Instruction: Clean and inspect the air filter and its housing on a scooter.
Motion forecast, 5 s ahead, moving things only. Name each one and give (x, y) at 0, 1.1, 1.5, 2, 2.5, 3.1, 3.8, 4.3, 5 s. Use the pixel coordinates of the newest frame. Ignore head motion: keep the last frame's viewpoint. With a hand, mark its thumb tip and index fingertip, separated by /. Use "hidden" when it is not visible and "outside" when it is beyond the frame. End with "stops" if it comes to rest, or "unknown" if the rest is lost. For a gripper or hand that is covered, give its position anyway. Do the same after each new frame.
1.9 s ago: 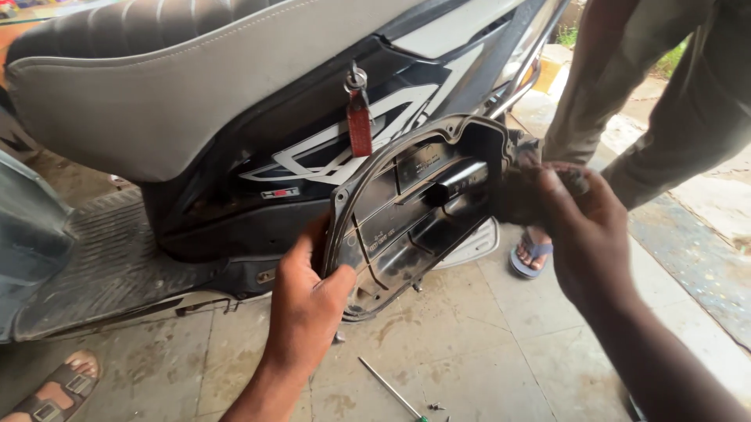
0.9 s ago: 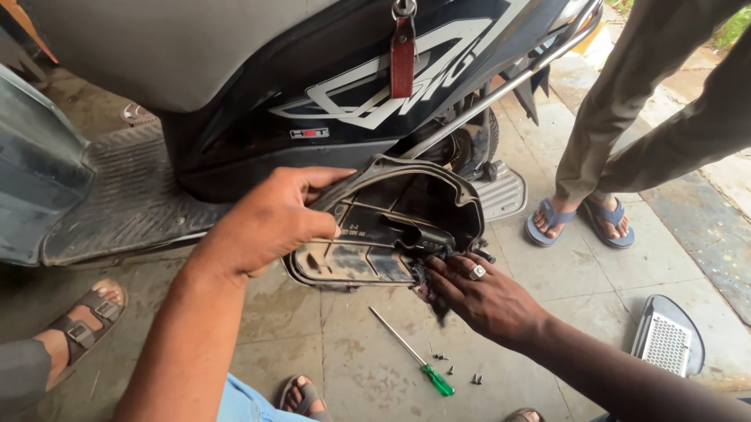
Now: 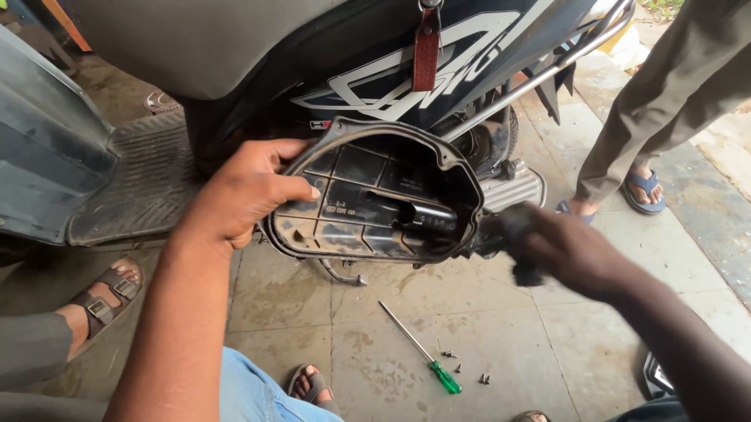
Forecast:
black plastic air filter cover: (375, 197) (426, 149) (409, 133) (408, 147) (439, 152) (443, 157) (422, 146) (411, 140) (422, 141)
dark cleaning rag: (516, 240) (454, 256) (420, 267) (410, 269) (418, 274) (416, 276) (414, 278) (408, 270) (421, 253)
left hand: (311, 191)/(333, 166) (272, 104)/(355, 114) (394, 192)/(409, 198) (381, 194)/(391, 226) (396, 204)/(398, 237) (400, 204)/(399, 246) (380, 195)/(380, 235) (372, 194)/(374, 234) (372, 190)/(399, 200)
right hand: (526, 242)/(516, 227) (467, 259)/(455, 242) (429, 291)/(427, 242) (418, 293)/(421, 274) (422, 309)/(414, 243) (422, 301)/(419, 267) (431, 314)/(415, 246) (433, 306)/(412, 241) (438, 295)/(436, 265)

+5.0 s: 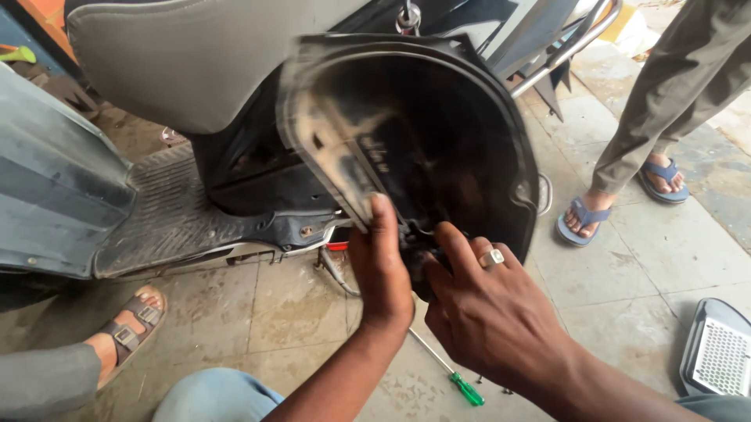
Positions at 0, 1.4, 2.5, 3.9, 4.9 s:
black plastic air filter cover: (413, 150) (435, 159) (428, 148) (365, 135) (396, 129)
dark cleaning rag: (422, 260) (432, 322) (439, 274) (483, 347) (422, 283)
left hand: (367, 202)/(396, 209) (388, 205)/(397, 240) (379, 188)/(382, 240) (325, 170)/(341, 225) (348, 171)/(367, 204)
right hand: (442, 301)/(438, 271) (433, 318)/(414, 258) (476, 311)/(449, 258) (472, 364)/(456, 333) (443, 306)/(448, 283)

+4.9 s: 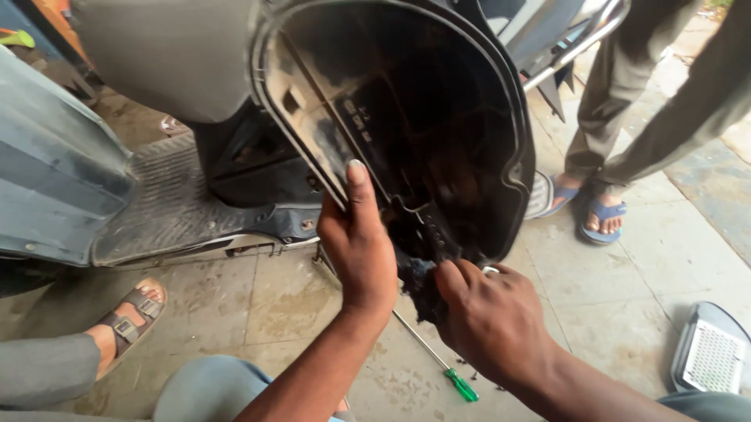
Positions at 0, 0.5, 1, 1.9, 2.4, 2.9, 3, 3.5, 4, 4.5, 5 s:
black plastic air filter cover: (401, 127) (375, 126) (446, 156) (417, 168) (437, 191) (400, 187) (398, 182) (440, 197) (463, 210) (436, 218) (431, 230)
dark cleaning rag: (422, 281) (436, 386) (430, 304) (479, 317) (416, 260) (437, 392) (441, 377) (415, 259) (406, 209) (391, 313) (381, 241)
left hand: (352, 168)/(370, 201) (323, 159)/(339, 212) (383, 169)/(393, 188) (366, 168)/(378, 200) (393, 212)/(399, 224) (352, 202)/(364, 191) (341, 197)/(356, 183) (389, 226)/(398, 229) (364, 221)/(426, 203) (350, 206)/(423, 209) (339, 214)/(406, 229)
right hand: (443, 305)/(448, 282) (474, 409)/(399, 352) (459, 323)/(430, 285) (479, 340)/(456, 289) (419, 292)/(412, 268) (426, 344)/(411, 348) (440, 352)/(426, 340) (421, 289)/(423, 280) (424, 258)/(425, 208) (419, 334)/(398, 313) (394, 276)/(390, 242)

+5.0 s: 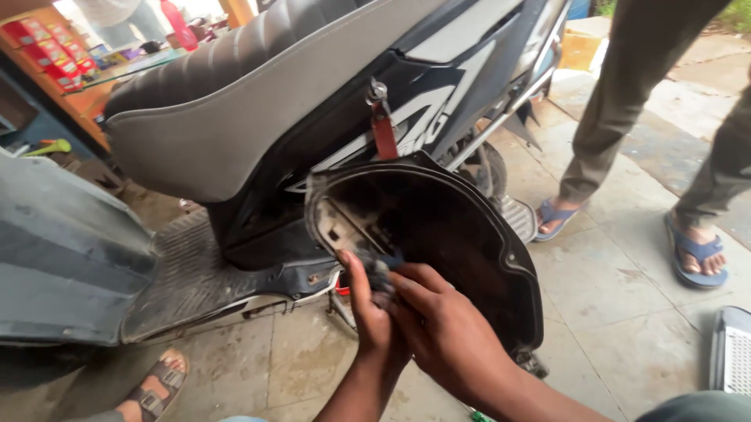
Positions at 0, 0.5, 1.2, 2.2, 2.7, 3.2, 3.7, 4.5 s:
black plastic air filter cover: (428, 264) (423, 263) (422, 259) (452, 294) (444, 288) (434, 278) (451, 308) (466, 299)
dark cleaning rag: (381, 279) (388, 299) (418, 326) (405, 264) (387, 294) (412, 289) (412, 314) (411, 285)
left hand: (344, 259)/(405, 266) (340, 266)/(393, 255) (333, 260)/(354, 238) (349, 256)/(378, 241) (335, 257)/(365, 240) (337, 242)/(358, 233) (365, 243)/(379, 261) (370, 242)/(393, 237)
right hand: (396, 310)/(390, 279) (417, 336)/(397, 304) (431, 361)/(414, 325) (400, 307)/(403, 259) (397, 318)/(392, 302) (429, 327)/(418, 299) (443, 350)/(422, 325) (426, 324)/(412, 292)

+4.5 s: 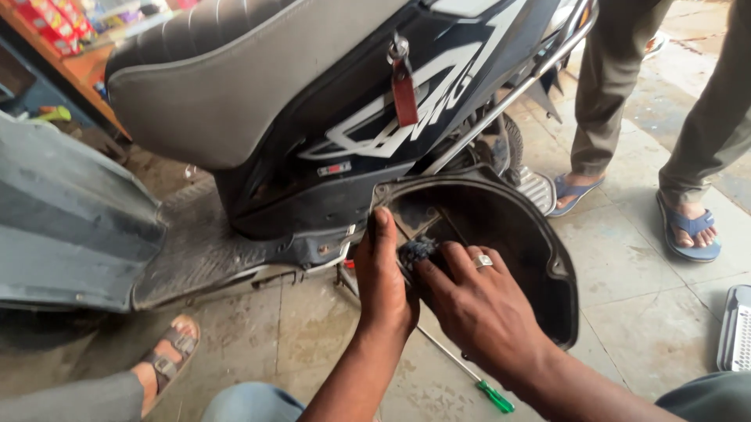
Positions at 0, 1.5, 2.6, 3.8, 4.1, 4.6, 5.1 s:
black plastic air filter cover: (475, 270) (444, 254) (469, 270) (503, 298) (503, 315) (484, 307) (497, 328)
dark cleaning rag: (418, 256) (450, 238) (420, 230) (413, 241) (423, 256) (456, 240) (422, 262)
left hand: (377, 211)/(399, 206) (342, 207)/(367, 205) (377, 220)/(394, 230) (380, 231)/(430, 234) (391, 241)/(420, 261) (379, 231)/(415, 220) (397, 233)/(429, 240)
right hand: (433, 295)/(420, 262) (447, 275)/(444, 247) (424, 272)/(418, 236) (422, 268)/(417, 233) (423, 285)/(427, 279) (464, 268)/(461, 253) (437, 293)/(426, 273)

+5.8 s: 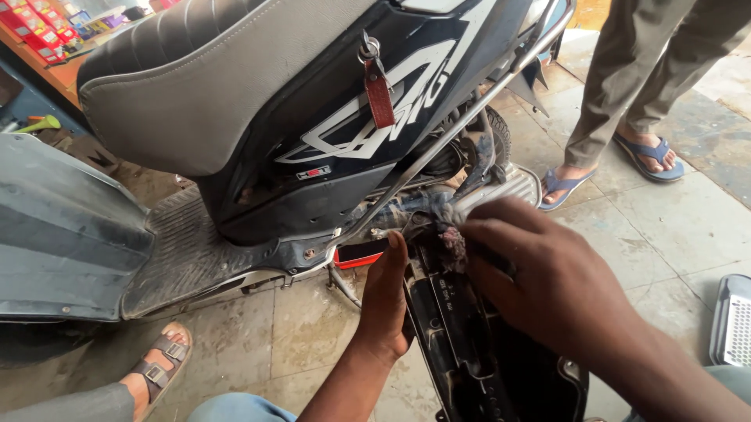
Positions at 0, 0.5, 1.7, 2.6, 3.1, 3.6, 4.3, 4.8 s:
black plastic air filter cover: (493, 340) (497, 343) (457, 324) (454, 322) (460, 299) (492, 301) (469, 326) (451, 337)
dark cleaning rag: (454, 238) (441, 265) (471, 232) (496, 223) (577, 171) (471, 199) (474, 239) (472, 244)
left hand: (392, 236)/(435, 241) (408, 241)/(445, 238) (441, 252)/(453, 245) (420, 295)/(420, 292) (428, 279)/(436, 272) (453, 289)/(461, 241) (422, 314)/(447, 270) (415, 315)/(432, 287)
right hand: (466, 262)/(459, 230) (462, 301)/(422, 221) (469, 253)/(472, 217) (508, 220)/(501, 193) (589, 162)/(594, 140) (473, 239)/(471, 204) (492, 267)/(490, 255) (470, 275)/(472, 262)

